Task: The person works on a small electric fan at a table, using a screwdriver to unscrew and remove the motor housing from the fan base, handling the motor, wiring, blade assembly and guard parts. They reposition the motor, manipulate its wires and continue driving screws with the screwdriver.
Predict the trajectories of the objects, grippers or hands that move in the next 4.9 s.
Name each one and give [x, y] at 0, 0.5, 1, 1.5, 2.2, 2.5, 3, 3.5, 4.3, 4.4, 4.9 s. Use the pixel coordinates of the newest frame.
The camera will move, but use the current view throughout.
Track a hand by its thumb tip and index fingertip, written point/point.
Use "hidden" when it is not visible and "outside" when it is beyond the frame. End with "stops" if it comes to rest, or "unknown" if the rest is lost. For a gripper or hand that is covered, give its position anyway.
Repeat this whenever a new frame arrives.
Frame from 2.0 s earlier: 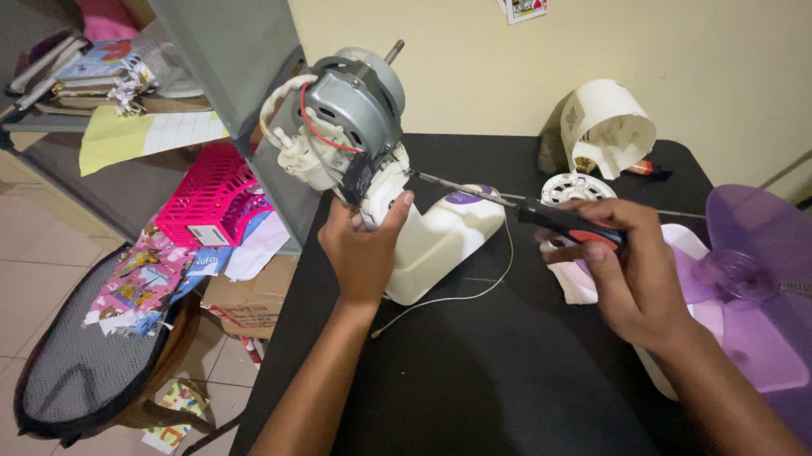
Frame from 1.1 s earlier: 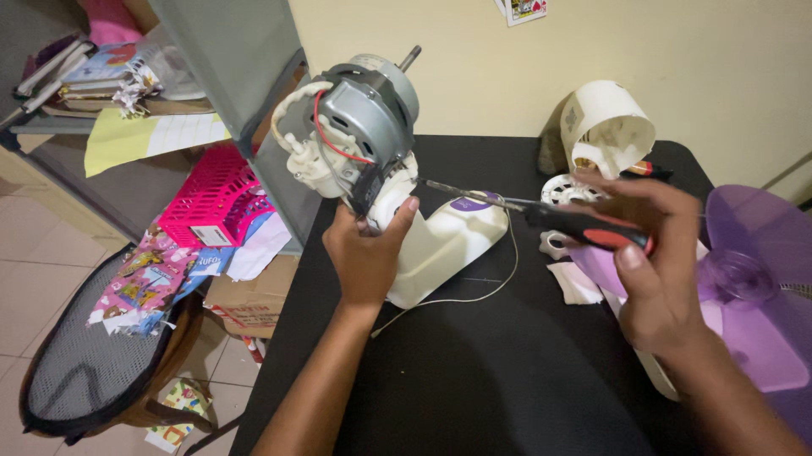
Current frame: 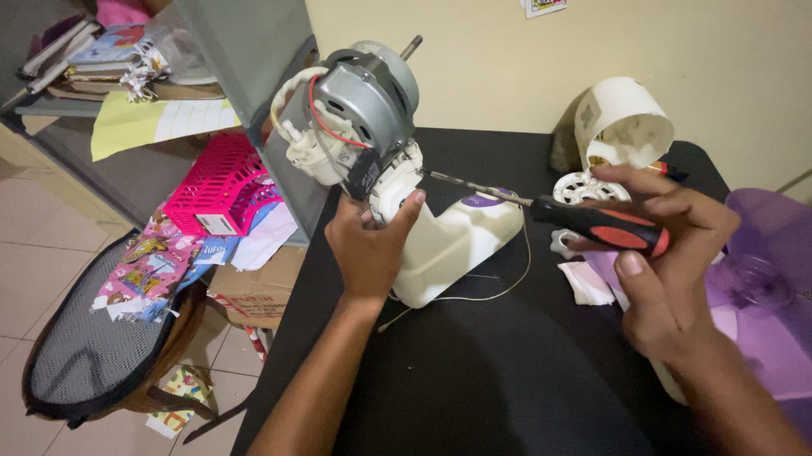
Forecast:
black and red screwdriver: [556, 213] [562, 213] [567, 216] [561, 228] [553, 214] [552, 218] [561, 212] [550, 215] [557, 230] [565, 233] [505, 292]
fan motor on white base: [383, 165] [394, 173] [398, 174] [399, 177] [387, 170] [388, 169] [397, 169] [389, 176] [387, 171] [384, 171] [397, 179]
left hand: [418, 195]/[387, 175] [427, 202]/[392, 184] [429, 203]/[401, 189] [430, 205]/[400, 192] [424, 199]/[395, 178] [422, 196]/[394, 176] [428, 204]/[400, 193] [426, 202]/[399, 183] [418, 199]/[390, 175] [414, 198]/[390, 174] [414, 208]/[391, 195]
right hand: [622, 236]/[616, 212] [652, 229]/[646, 188] [656, 236]/[641, 194] [625, 236]/[620, 216] [635, 261]/[654, 212] [643, 225]/[612, 215] [633, 224]/[637, 207] [617, 252]/[626, 208] [613, 245]/[607, 222] [630, 242]/[620, 219] [543, 293]/[525, 282]

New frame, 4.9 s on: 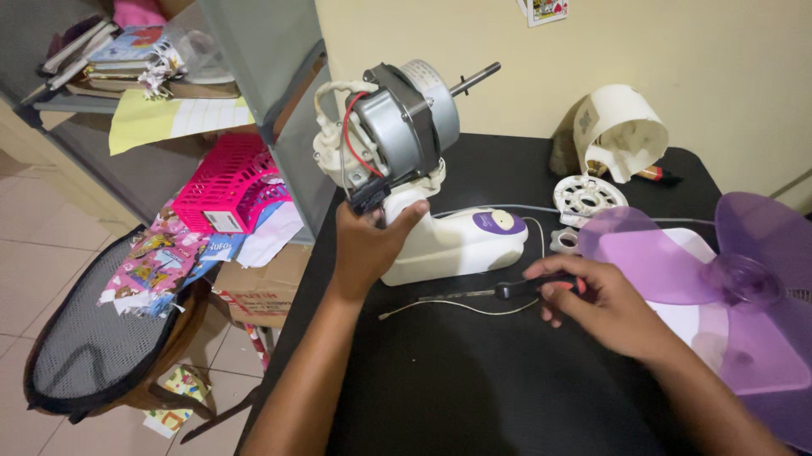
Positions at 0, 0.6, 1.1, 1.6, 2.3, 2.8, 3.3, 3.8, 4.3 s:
black and red screwdriver: [507, 290] [479, 303] [469, 292] stops
fan motor on white base: [406, 177] [407, 180] [387, 175] stops
left hand: [423, 206]/[401, 193] [419, 217]/[344, 199] [495, 294]/[492, 287] [531, 313]/[536, 303] [659, 349]/[683, 330] [650, 351]/[670, 329] [638, 343]/[661, 320] [523, 328]/[526, 314] [350, 201]/[290, 163]
right hand: [547, 290]/[529, 280] [511, 323]/[498, 297] [522, 320]/[511, 293] [610, 321]/[603, 303] [697, 356]/[689, 331] [674, 357]/[679, 352] [681, 354]/[684, 326] [609, 334]/[604, 313] [451, 228]/[450, 209]

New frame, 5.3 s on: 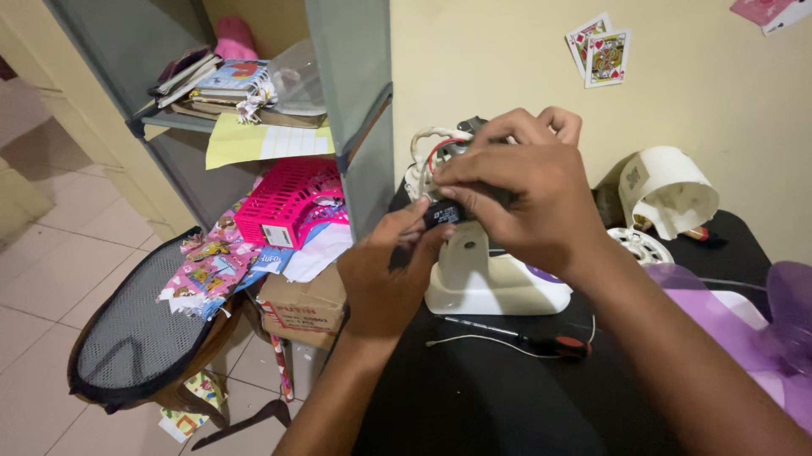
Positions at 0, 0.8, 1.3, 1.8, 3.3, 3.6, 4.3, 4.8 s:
fan motor on white base: [462, 225] [476, 225] [481, 229] [480, 231] [478, 205] [479, 204] [481, 199] [482, 214]
left hand: [448, 225]/[424, 199] [473, 242]/[437, 195] [483, 252]/[429, 225] [486, 248]/[441, 224] [471, 246]/[429, 214] [467, 244]/[438, 212] [468, 245]/[439, 214] [471, 241]/[443, 209]
right hand: [445, 196]/[444, 180] [472, 210]/[468, 208] [471, 227]/[471, 218] [467, 234]/[466, 224] [473, 258]/[447, 233] [473, 260]/[445, 230] [478, 244]/[458, 216] [525, 329]/[535, 310]

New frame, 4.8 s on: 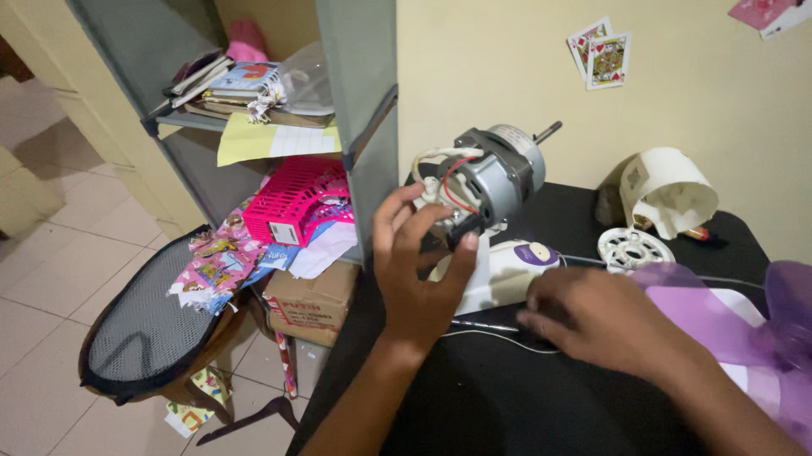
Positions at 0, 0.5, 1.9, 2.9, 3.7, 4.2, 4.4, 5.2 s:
black and red screwdriver: [518, 333] [531, 336] [551, 84] [527, 54] [518, 52] [477, 57] [472, 55] [485, 63]
left hand: [473, 239]/[446, 209] [475, 237]/[445, 209] [472, 233]/[443, 207] [475, 233]/[446, 206] [476, 230]/[451, 207] [465, 226]/[438, 202] stops
right hand: [526, 325]/[536, 307] [552, 355]/[541, 330] outside/[597, 11] outside outside/[540, 4] outside outside outside

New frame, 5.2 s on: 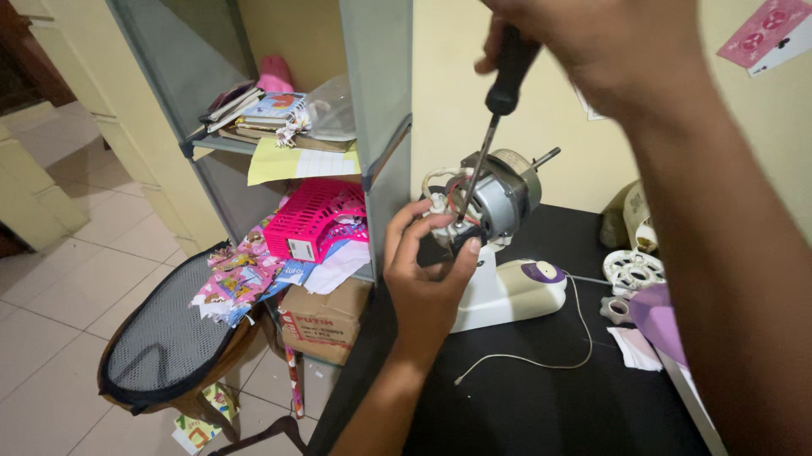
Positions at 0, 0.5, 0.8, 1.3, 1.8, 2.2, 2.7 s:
black and red screwdriver: [500, 101] [483, 101] [494, 101] [455, 104] [463, 104] stops
right hand: outside/[492, 10] [475, 1]/[463, 4] outside/[479, 15] outside/[433, 6] unknown

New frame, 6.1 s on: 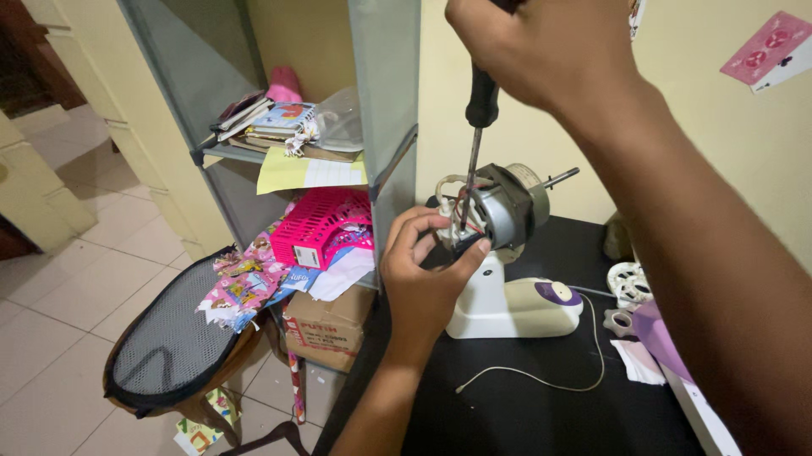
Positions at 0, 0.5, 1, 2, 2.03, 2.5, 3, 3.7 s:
black and red screwdriver: [481, 114] [451, 119] [462, 117] [479, 115] [476, 115] [455, 118] [451, 117] [447, 114]
right hand: outside/[479, 17] outside/[407, 15] unknown

